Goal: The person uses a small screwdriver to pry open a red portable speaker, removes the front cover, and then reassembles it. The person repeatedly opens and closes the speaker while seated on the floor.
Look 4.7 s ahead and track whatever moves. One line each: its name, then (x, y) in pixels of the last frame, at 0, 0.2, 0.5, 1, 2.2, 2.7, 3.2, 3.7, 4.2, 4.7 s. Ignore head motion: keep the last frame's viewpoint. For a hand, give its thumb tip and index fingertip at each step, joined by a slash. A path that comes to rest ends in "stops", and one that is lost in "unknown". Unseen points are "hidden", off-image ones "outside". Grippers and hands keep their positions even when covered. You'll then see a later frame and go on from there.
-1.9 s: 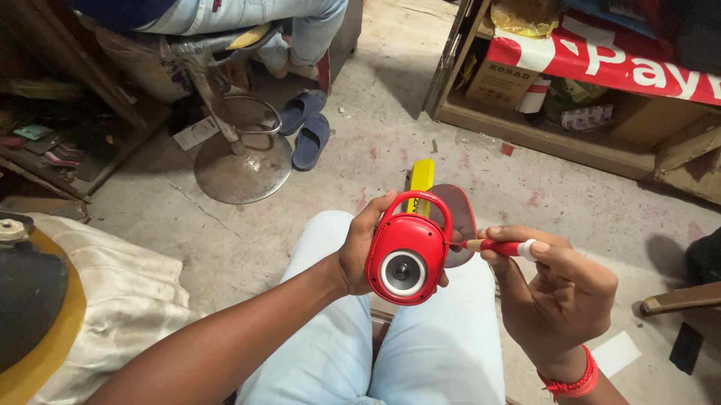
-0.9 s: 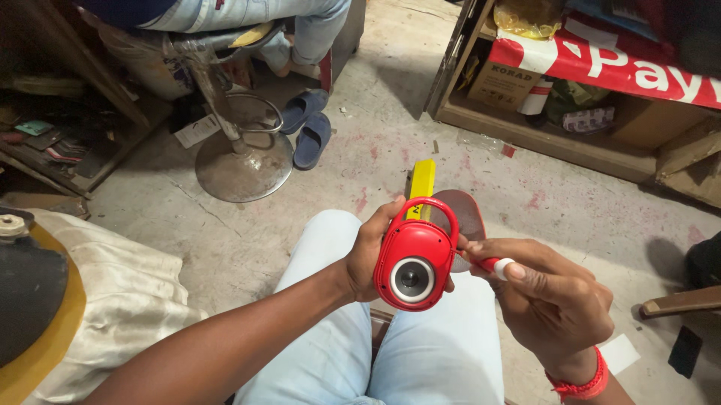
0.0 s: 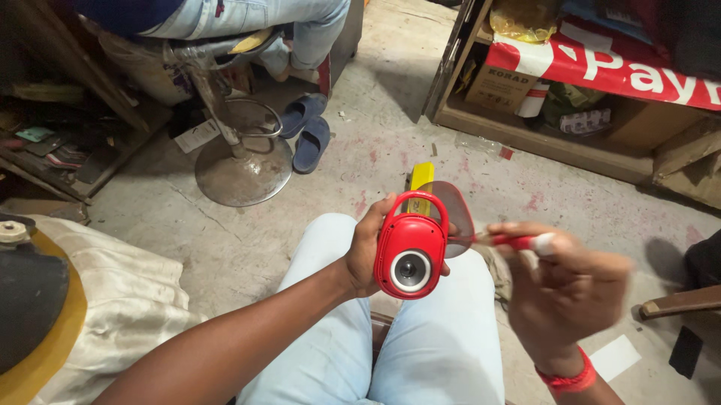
red portable speaker with loop handle: (411, 251) (405, 248) (401, 258) (401, 260) (391, 242) (378, 248) (390, 256) (398, 269) stops
red mesh speaker front cover: (454, 217) (449, 215) (453, 232) (453, 237) (434, 238) (426, 244) (421, 265) (409, 277) stops
small red screwdriver with white cap: (509, 241) (553, 219) (504, 229) (482, 253) (466, 250) (451, 265) (456, 286) (445, 298) stops
left hand: (386, 192)/(442, 214) (382, 189)/(441, 219) (388, 192)/(451, 228) (394, 191)/(453, 223) (375, 190)/(424, 219) (358, 199)/(407, 236) (365, 211)/(418, 235) (381, 226)/(422, 246) (383, 223)/(421, 239) (386, 221)/(423, 245)
right hand: (507, 241)/(559, 239) (564, 222)/(607, 210) (481, 236)/(478, 195) (444, 291)/(453, 202) (419, 283)/(447, 200) (400, 283)/(446, 211) (408, 309)/(441, 230) (402, 324)/(425, 240) stops

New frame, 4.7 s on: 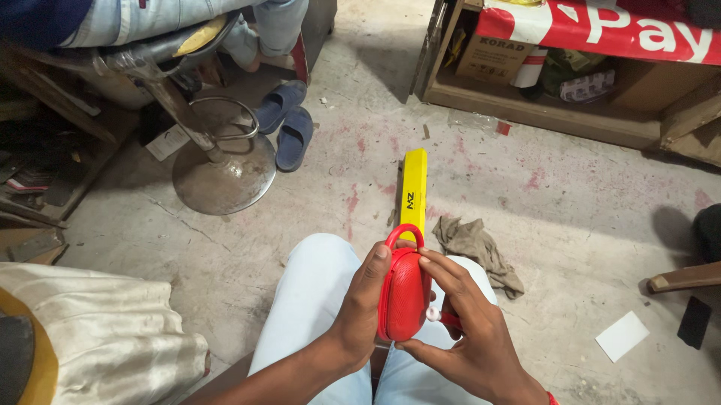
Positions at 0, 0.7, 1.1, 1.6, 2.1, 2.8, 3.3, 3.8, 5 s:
red portable speaker with loop handle: (393, 288) (394, 289) (395, 289) (397, 289) (395, 277) (397, 284) (402, 292) (409, 286) (414, 287)
red mesh speaker front cover: (407, 296) (408, 297) (407, 296) (409, 297) (506, 269) (515, 263) (504, 268) stops
small red screwdriver with white cap: (447, 318) (449, 318) (450, 317) (451, 318) (490, 319) (487, 322) stops
left hand: (376, 243)/(419, 258) (379, 245)/(420, 258) (381, 245)/(421, 257) (379, 243)/(429, 256) (355, 224)/(427, 243) (353, 228)/(437, 246) (356, 240)/(439, 257) (368, 234)/(428, 237) (381, 239)/(411, 242)
right hand: (403, 346)/(423, 258) (400, 350)/(423, 259) (397, 352)/(424, 259) (398, 357)/(429, 256) (510, 316)/(496, 229) (572, 297)/(496, 230) (559, 309)/(485, 232) (551, 311)/(484, 233) (550, 305)/(479, 235)

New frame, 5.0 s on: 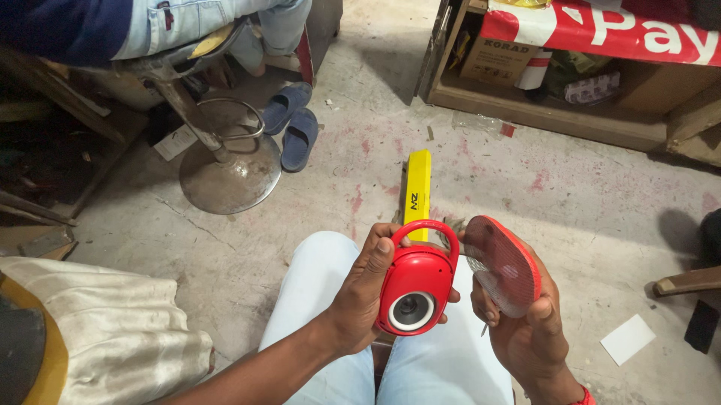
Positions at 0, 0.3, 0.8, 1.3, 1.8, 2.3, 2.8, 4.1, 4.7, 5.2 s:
red portable speaker with loop handle: (416, 283) (414, 284) (408, 288) (399, 301) (399, 304) (403, 301) (407, 302) (392, 275) (414, 282) (415, 285)
left hand: (384, 236)/(413, 240) (378, 237)/(420, 237) (373, 236)/(422, 249) (365, 237)/(419, 262) (367, 241)/(423, 265) (376, 234)/(411, 262) (378, 232)/(408, 257) (355, 229)/(410, 242) (387, 251)/(436, 253) (365, 241)/(440, 243)

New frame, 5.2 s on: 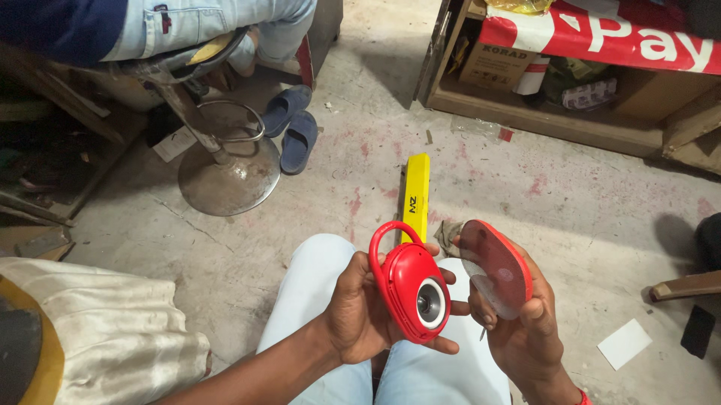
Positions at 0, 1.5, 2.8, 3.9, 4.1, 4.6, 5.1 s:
red portable speaker with loop handle: (413, 288) (398, 293) (407, 277) (399, 279) (399, 272) (399, 275) (396, 293)
left hand: (363, 244)/(438, 247) (372, 257)/(413, 253) (355, 239)/(431, 239) (373, 238)/(423, 249) (367, 239)/(420, 243) (360, 234)/(425, 246) (375, 254)/(421, 256)

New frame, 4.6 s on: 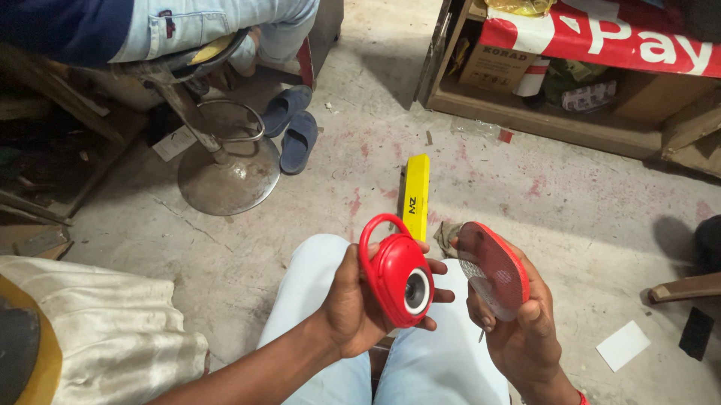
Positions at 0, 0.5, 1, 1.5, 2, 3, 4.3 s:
red portable speaker with loop handle: (399, 276) (396, 294) (402, 270) (405, 280) (409, 283) (412, 283) (430, 324)
red mesh speaker front cover: (493, 271) (492, 271) (482, 273) (419, 288) (418, 290) (417, 291) (424, 335)
small red screwdriver with white cap: (484, 326) (484, 326) (488, 319) (466, 316) (464, 318) stops
left hand: (361, 235)/(425, 247) (375, 254)/(421, 257) (356, 224)/(433, 248) (380, 255)/(439, 263) (390, 265)/(441, 271) (388, 267)/(441, 270) (437, 358)/(443, 325)
right hand: (539, 306)/(480, 235) (540, 305)/(480, 237) (498, 308)/(477, 232) (418, 341)/(435, 257) (420, 342)/(435, 258) (409, 346)/(434, 257) (428, 370)/(464, 328)

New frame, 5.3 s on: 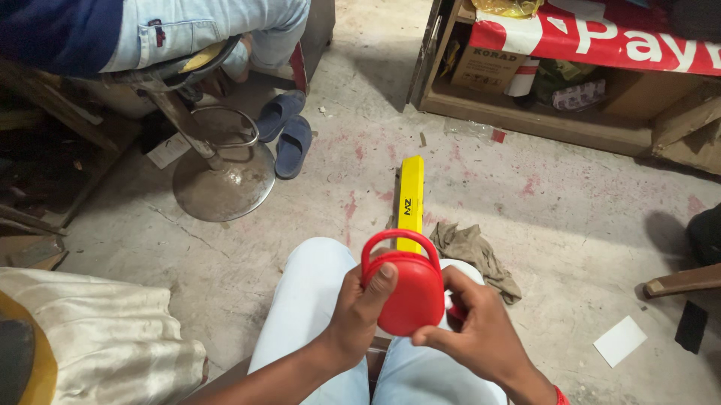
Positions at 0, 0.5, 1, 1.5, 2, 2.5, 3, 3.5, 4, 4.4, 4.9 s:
red portable speaker with loop handle: (404, 288) (435, 283) (441, 320) (441, 317) (430, 314) (431, 337) (429, 327) (419, 313) (418, 320) (421, 281) (429, 305)
red mesh speaker front cover: (406, 297) (440, 289) (445, 334) (445, 331) (431, 317) (430, 349) (429, 340) (415, 323) (416, 330) (412, 287) (422, 314)
small red screwdriver with white cap: (455, 309) (489, 277) hidden hidden hidden hidden hidden (461, 332) (468, 308) (473, 289) hidden
left hand: (388, 264)/(418, 275) (415, 289)/(420, 264) (427, 344)/(426, 297) (427, 339)/(424, 296) (434, 323)/(433, 287) (443, 370)/(430, 310) (439, 364)/(425, 303) (435, 347)/(412, 287) (435, 361)/(414, 296) (411, 291)/(399, 257) (438, 354)/(423, 290)
right hand: (409, 333)/(429, 294) (456, 298)/(464, 263) (440, 340)/(465, 304) (444, 340)/(462, 301) (439, 315)/(453, 297) (440, 376)/(448, 328) (436, 374)/(444, 319) (410, 334)/(438, 302) (410, 341)/(438, 300) (430, 307)/(450, 270) (429, 331)/(427, 296)

